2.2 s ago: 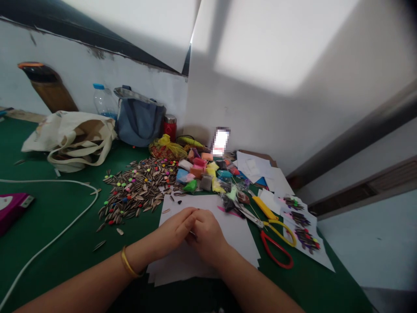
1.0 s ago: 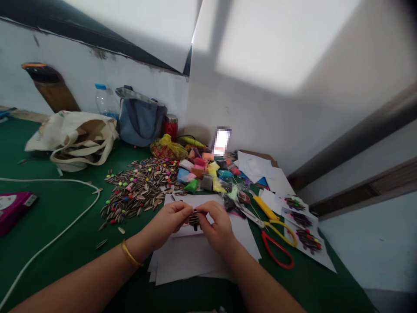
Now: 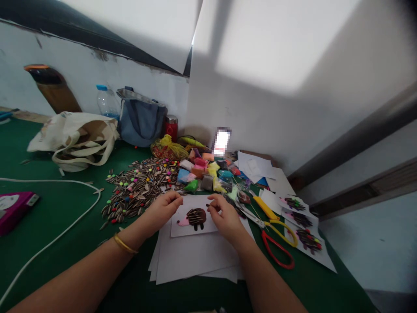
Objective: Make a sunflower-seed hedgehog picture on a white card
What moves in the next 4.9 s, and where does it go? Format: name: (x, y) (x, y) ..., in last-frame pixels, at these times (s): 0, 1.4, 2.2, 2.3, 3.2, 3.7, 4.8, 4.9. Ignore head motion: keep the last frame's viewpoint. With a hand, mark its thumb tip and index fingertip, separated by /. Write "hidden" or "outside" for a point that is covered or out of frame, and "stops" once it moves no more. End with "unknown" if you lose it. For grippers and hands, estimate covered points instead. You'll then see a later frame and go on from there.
striped sunflower seed: (208, 205) (203, 212) (200, 213) (200, 213) hidden hidden hidden hidden
striped sunflower seed: hidden hidden hidden hidden (193, 210) (196, 212) (204, 214) (204, 214)
left hand: (184, 199)/(181, 205) (175, 211)/(182, 206) (175, 211)/(182, 206) (175, 211)/(182, 207) (199, 212)/(198, 200) (195, 211)/(189, 218) (177, 209)/(181, 208) (176, 209)/(180, 207)
right hand: (211, 208)/(206, 198) (206, 214)/(202, 215) (204, 213)/(201, 215) (204, 213)/(200, 215) (192, 220)/(190, 222) (199, 213)/(198, 216) (207, 215)/(204, 215) (206, 215)/(203, 216)

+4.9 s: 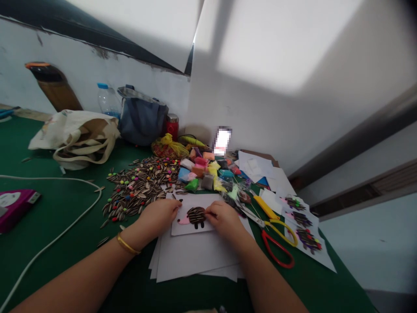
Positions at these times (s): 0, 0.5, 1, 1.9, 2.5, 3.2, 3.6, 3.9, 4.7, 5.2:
striped sunflower seed: hidden hidden hidden hidden hidden hidden hidden hidden (196, 208) (210, 215)
left hand: (177, 207)/(181, 206) (177, 208)/(181, 206) (180, 202)/(184, 202) (198, 205)/(201, 215) (195, 199)/(202, 213) (188, 201)/(194, 211) (194, 208)/(199, 211) (197, 210)/(203, 210) (197, 210)/(192, 220) (185, 215)/(188, 204)
right hand: (207, 214)/(204, 215) (205, 215)/(203, 216) (207, 210)/(206, 211) (184, 238)/(186, 232) (184, 230)/(180, 223) (170, 239)/(176, 230) (189, 221)/(186, 224) (196, 216)/(191, 219) (201, 210)/(197, 208) (214, 212)/(212, 214)

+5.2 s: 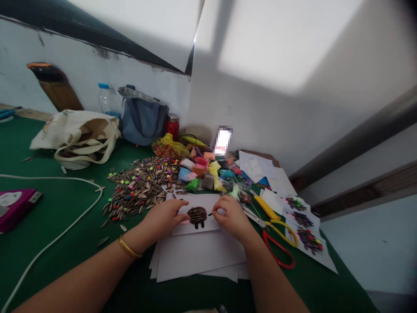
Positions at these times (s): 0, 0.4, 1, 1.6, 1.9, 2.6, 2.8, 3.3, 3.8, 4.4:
small black clay ball: (181, 200) (181, 200) (181, 200) (181, 200) (181, 200) hidden hidden hidden (197, 209) hidden
left hand: (186, 215)/(188, 204) (184, 225)/(186, 205) (184, 226)/(186, 206) (183, 226)/(186, 206) (183, 226)/(186, 206) (180, 200)/(180, 202) (179, 197)/(177, 200) (184, 200)/(183, 203) (197, 216)/(194, 226) (189, 201)/(193, 202)
right hand: (214, 212)/(213, 214) (210, 214)/(209, 215) (208, 215)/(207, 217) (207, 216)/(207, 216) (207, 215)/(207, 216) (214, 206)/(210, 207) (214, 207)/(210, 207) (212, 207)/(207, 206) (193, 223)/(191, 215) (218, 203)/(214, 201)

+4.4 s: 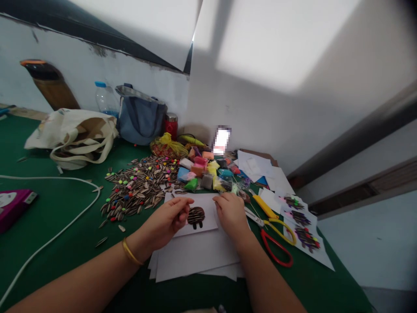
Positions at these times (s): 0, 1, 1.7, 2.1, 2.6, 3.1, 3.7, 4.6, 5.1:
striped sunflower seed: hidden hidden (198, 214) (196, 212) (196, 211) (210, 214) (205, 207) (202, 210) (201, 209)
left hand: (188, 200)/(192, 202) (195, 215)/(197, 199) (200, 217)/(196, 222) (198, 215)/(198, 219) (196, 210)/(191, 218) (189, 219)/(190, 204) (182, 231)/(185, 207) stops
right hand: (217, 202)/(213, 201) (193, 217)/(191, 218) (202, 214)/(201, 216) (198, 215)/(194, 212) (199, 214)/(197, 212) (214, 213)/(212, 214) (209, 206)/(208, 207) (204, 208)/(202, 211) (205, 208)/(201, 209)

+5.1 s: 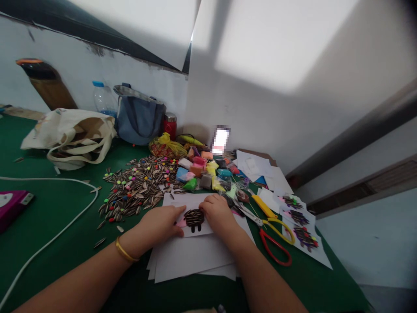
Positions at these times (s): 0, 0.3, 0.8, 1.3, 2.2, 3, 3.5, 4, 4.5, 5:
striped sunflower seed: hidden hidden hidden (191, 211) (206, 211) stops
left hand: (180, 233)/(185, 208) (187, 198)/(190, 198) (174, 189)/(196, 198) (190, 202)/(197, 206) (186, 226)/(186, 204) (184, 234)/(185, 210) stops
right hand: (204, 208)/(200, 209) (206, 205)/(201, 201) (182, 222)/(180, 217) (196, 213)/(193, 214) (209, 210)/(207, 211) (206, 211)/(204, 211) stops

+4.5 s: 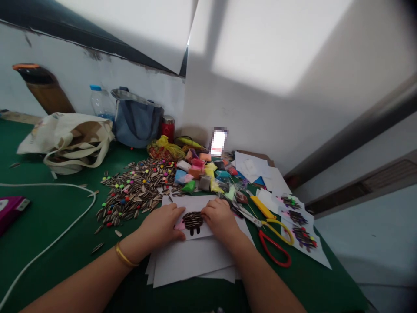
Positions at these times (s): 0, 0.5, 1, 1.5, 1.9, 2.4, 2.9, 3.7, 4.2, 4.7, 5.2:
striped sunflower seed: hidden hidden (192, 213) (192, 213) (193, 214) (193, 214) (193, 214) (204, 218) stops
left hand: (183, 238)/(185, 213) (183, 237)/(185, 214) (183, 208)/(191, 201) (193, 217)/(199, 208) (192, 215)/(189, 223) (191, 215)/(188, 222) (190, 216)/(191, 220) (187, 242)/(189, 208) (187, 237)/(190, 210) stops
right hand: (203, 215)/(202, 216) (204, 215)/(202, 214) (196, 216)/(194, 211) (194, 219)/(192, 219) (196, 216)/(195, 215) (197, 216)/(196, 214) (197, 216)/(195, 214) (208, 218)/(207, 218) (206, 217)/(205, 218) stops

